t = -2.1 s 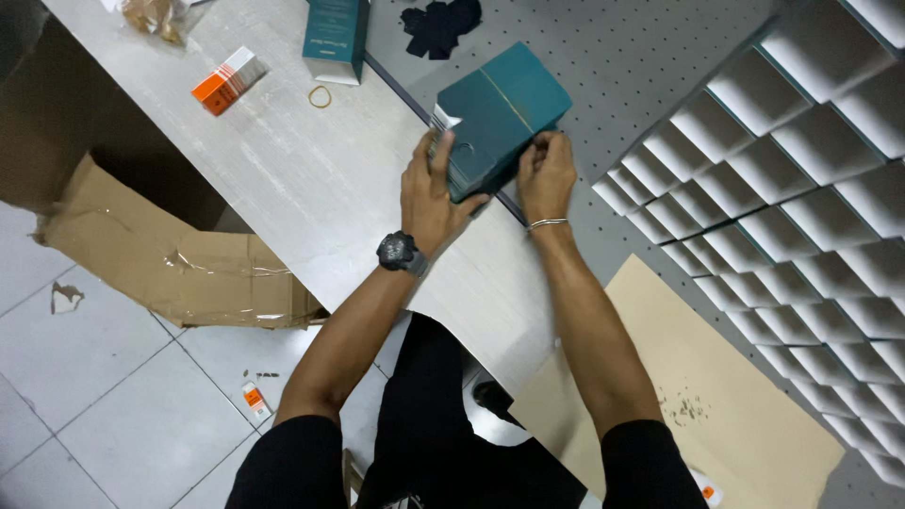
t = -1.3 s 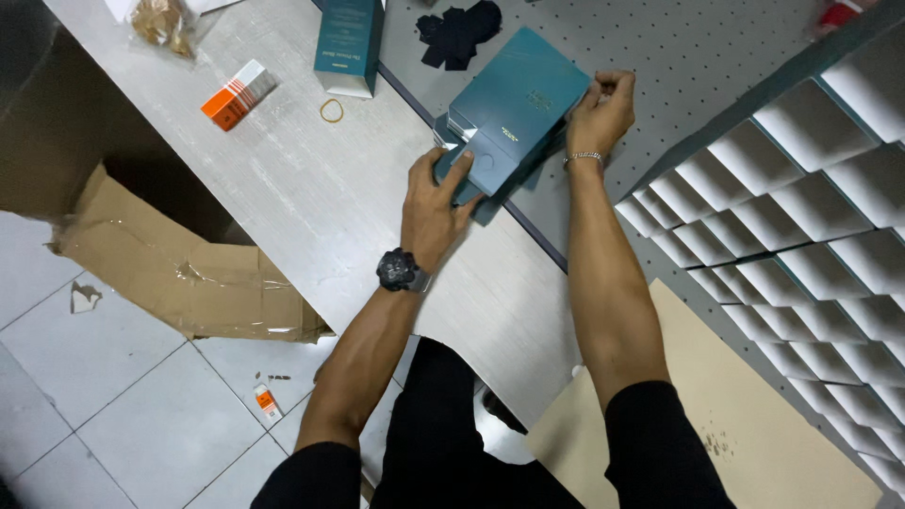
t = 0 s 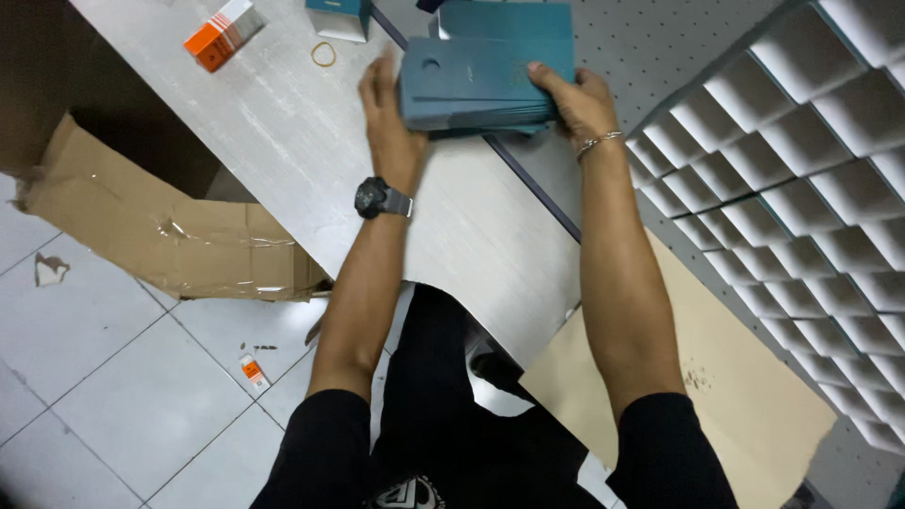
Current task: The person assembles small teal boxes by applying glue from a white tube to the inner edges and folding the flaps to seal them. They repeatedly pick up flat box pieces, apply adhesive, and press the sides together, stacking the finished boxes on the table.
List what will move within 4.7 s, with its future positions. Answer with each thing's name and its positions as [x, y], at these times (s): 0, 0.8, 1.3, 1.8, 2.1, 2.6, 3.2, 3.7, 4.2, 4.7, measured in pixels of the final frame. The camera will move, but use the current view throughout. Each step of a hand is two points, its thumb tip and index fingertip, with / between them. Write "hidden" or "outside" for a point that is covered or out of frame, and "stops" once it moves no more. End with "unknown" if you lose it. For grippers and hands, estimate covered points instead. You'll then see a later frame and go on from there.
bunch of flat teal box blanks: [484, 85] [392, 167] [402, 153] [414, 157] [399, 139] stops
teal box with round hole: [484, 71] [404, 164] [416, 151] [433, 139] [499, 152] [623, 339] [679, 405] [688, 417] [711, 430] [709, 429]
left hand: [429, 130]/[386, 47] [309, 155]/[300, 142] [357, 136]/[298, 140] [367, 136]/[305, 124] [371, 174]/[306, 162] [622, 327]/[641, 292] [700, 436]/[677, 376] [689, 421]/[702, 372] [690, 452]/[706, 431] [696, 448]/[706, 441]
right hand: [528, 64]/[570, 68] [427, 192]/[456, 189] [446, 186]/[458, 169] [475, 166]/[507, 160] [545, 175]/[553, 182] [644, 392]/[642, 400] [632, 433]/[676, 422] [648, 424]/[710, 415] [692, 461]/[707, 451] [707, 453]/[708, 448]

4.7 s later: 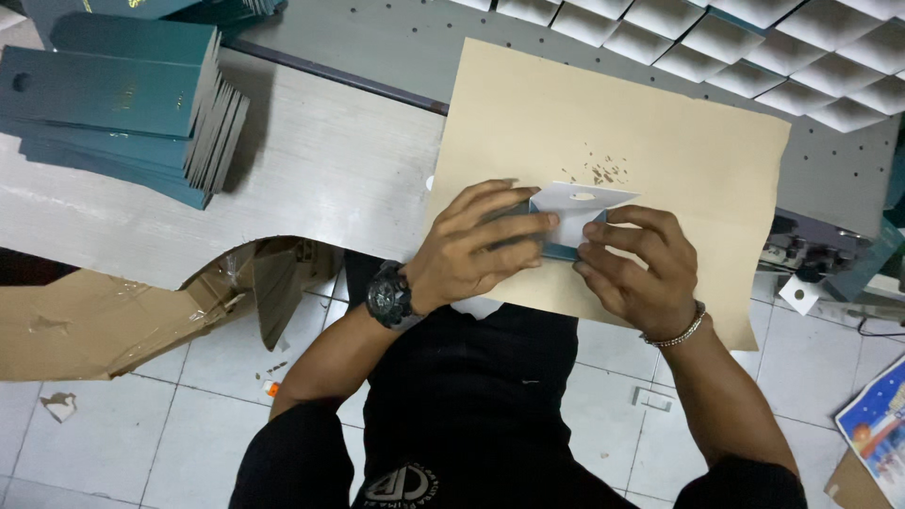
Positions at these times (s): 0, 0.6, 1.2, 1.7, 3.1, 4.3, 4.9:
white glue tube: [642, 245] [642, 245] [642, 245] [661, 243] [644, 246] [624, 263] [631, 253]
left hand: [549, 259]/[553, 245] [523, 241]/[534, 251] [530, 255]/[542, 253] [526, 255]/[540, 253] [520, 252]/[537, 254] stops
right hand: [579, 256]/[582, 250] [613, 231]/[642, 168] [676, 228]/[665, 191] [651, 253]/[670, 236] [634, 257]/[649, 233] [608, 267]/[630, 250] [611, 255]/[631, 240]

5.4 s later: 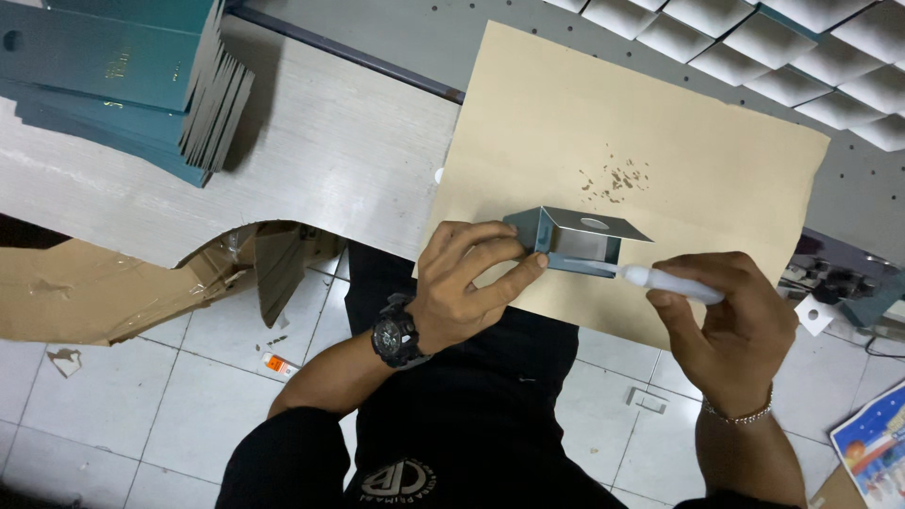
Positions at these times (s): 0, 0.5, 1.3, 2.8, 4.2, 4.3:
white glue tube: [667, 283] [664, 292] [704, 283] [668, 255] hidden hidden
left hand: [531, 251]/[546, 259] [538, 250]/[548, 259] [530, 247]/[548, 259] [529, 255]/[546, 258] [547, 265]/[537, 249] [547, 267]/[530, 246]
right hand: [650, 283]/[670, 270] [649, 290]/[669, 281] [689, 279]/[712, 272] [657, 255]/[669, 238] [578, 261]/[570, 242] [578, 263]/[571, 243]

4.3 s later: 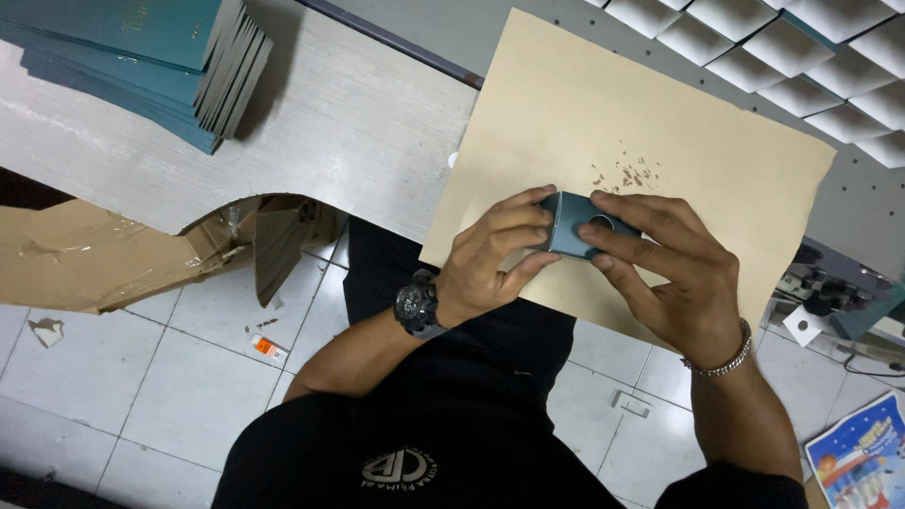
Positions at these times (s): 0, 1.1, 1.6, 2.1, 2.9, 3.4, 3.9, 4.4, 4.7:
left hand: [559, 256]/[545, 233] [558, 248]/[572, 242] [555, 251]/[571, 243] [556, 250]/[569, 245] [561, 255]/[578, 247] [559, 261]/[585, 257] [557, 258]/[581, 255] [558, 258]/[578, 254] [560, 243]/[574, 232]
right hand: [591, 254]/[587, 232] [591, 253]/[583, 238] [593, 253]/[606, 249] [593, 257]/[603, 251] [588, 265]/[595, 251] [586, 269]/[589, 252] [588, 265]/[593, 248] [588, 263]/[598, 246] [585, 248]/[641, 200]

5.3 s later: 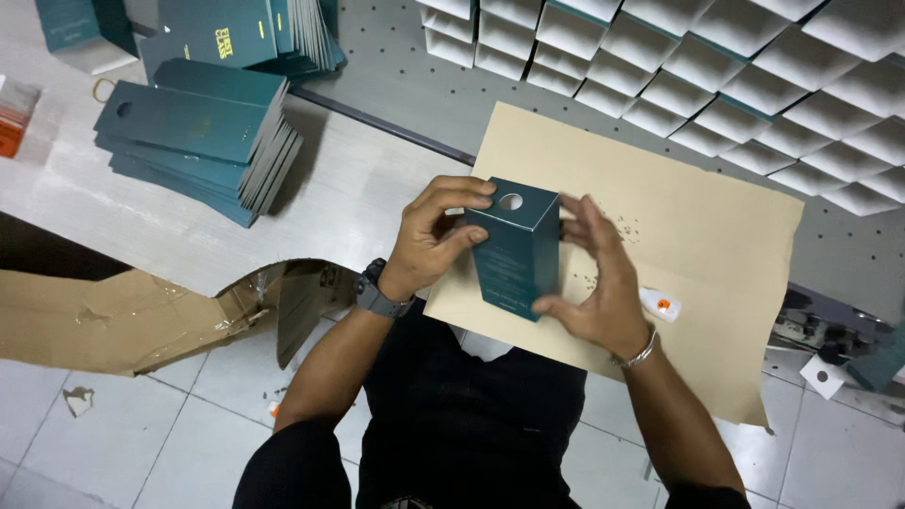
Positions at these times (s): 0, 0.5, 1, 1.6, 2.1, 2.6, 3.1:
teal box with round hole: [515, 247] [544, 247] [538, 250] [543, 253] [551, 254] [555, 256] [594, 262]
left hand: [488, 228]/[489, 199] [511, 238]/[519, 200] [504, 236]/[505, 238] [514, 244]/[509, 261] [519, 254]/[507, 268] [516, 259]/[508, 271] [510, 228]/[525, 190]
right hand: [528, 305]/[594, 195] [541, 300]/[594, 235] [551, 286]/[571, 258] [556, 286]/[578, 259] [567, 284]/[592, 257] [570, 287]/[602, 253] [624, 291]/[624, 244]

